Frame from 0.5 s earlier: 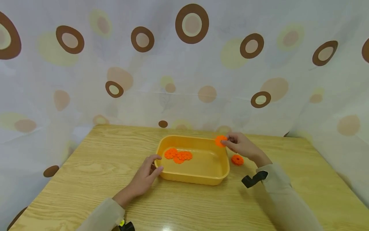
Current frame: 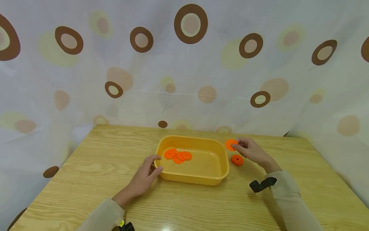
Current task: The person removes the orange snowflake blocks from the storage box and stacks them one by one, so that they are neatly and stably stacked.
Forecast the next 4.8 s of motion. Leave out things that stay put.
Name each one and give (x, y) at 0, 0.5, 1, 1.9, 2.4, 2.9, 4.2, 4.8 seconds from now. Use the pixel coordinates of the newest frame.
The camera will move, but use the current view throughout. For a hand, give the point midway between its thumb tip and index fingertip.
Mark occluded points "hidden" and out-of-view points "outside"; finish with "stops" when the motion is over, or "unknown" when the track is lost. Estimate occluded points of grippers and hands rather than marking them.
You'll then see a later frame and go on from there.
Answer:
orange snowflake block: (231, 145) (236, 153) (237, 156) stops
right hand: (235, 146) (242, 154) (242, 156) (240, 154) (240, 153) (235, 146) (209, 137) (196, 140)

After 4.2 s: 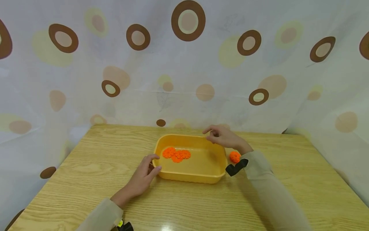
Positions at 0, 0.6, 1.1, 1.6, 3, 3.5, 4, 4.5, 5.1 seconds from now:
orange snowflake block: (180, 154) (180, 154) (180, 154) (180, 154) (178, 157) (179, 151) (186, 143) (197, 143) (211, 143)
right hand: (208, 136) (194, 139) (190, 150) (187, 152) (183, 156) (184, 150) (190, 144) (201, 143) (214, 144)

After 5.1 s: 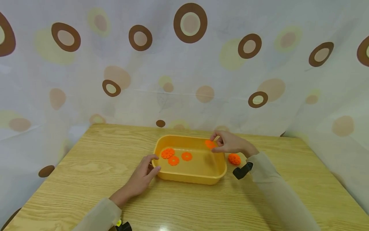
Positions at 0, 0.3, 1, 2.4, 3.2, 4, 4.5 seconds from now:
orange snowflake block: (210, 144) (217, 146) (234, 148) (234, 156) stops
right hand: (214, 145) (220, 146) (236, 148) (238, 155) (237, 148) (228, 142) (222, 142)

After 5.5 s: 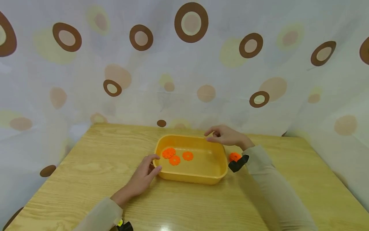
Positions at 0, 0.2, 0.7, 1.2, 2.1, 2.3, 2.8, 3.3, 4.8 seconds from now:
orange snowflake block: (188, 156) (188, 156) (188, 156) (188, 156) (188, 156) (188, 156) (189, 157) (190, 160) (177, 169)
right hand: (209, 137) (205, 139) (200, 142) (196, 147) (194, 154) (193, 154) (195, 155) (197, 159) (180, 165)

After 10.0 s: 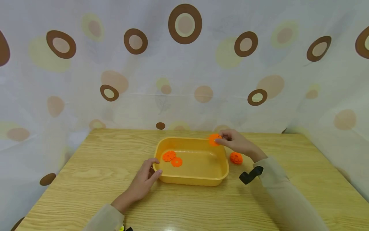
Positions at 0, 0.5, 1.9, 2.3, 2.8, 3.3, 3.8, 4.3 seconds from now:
orange snowflake block: (215, 140) (231, 139) (236, 155) stops
right hand: (222, 141) (234, 142) (242, 155) (240, 154) (240, 155) (241, 155) (236, 149) (226, 142)

